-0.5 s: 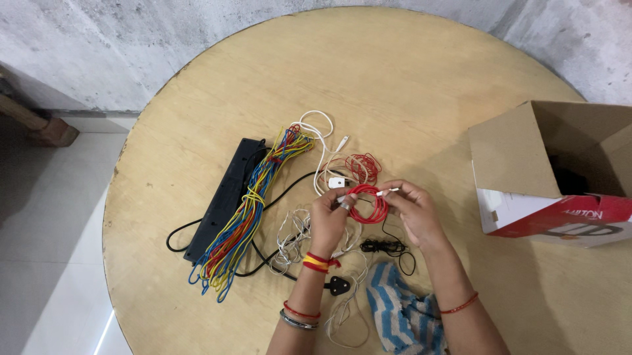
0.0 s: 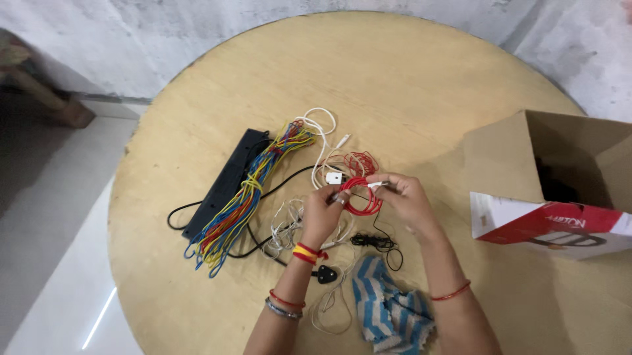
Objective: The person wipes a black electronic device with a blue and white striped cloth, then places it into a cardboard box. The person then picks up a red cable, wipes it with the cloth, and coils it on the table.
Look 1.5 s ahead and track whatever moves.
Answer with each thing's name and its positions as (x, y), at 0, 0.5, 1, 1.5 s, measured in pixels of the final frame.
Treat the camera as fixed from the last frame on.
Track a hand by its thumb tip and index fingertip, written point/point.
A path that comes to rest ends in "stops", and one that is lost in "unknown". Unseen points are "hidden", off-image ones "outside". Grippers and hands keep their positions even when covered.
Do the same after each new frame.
coiled red USB cable: (361, 196) (405, 193) (488, 184) (610, 162)
left hand: (348, 191)/(346, 192) (388, 186)/(382, 190) (469, 171)/(458, 168) (596, 147)/(589, 136)
right hand: (375, 188)/(368, 179) (426, 184)/(414, 170) (527, 183)/(508, 163) outside

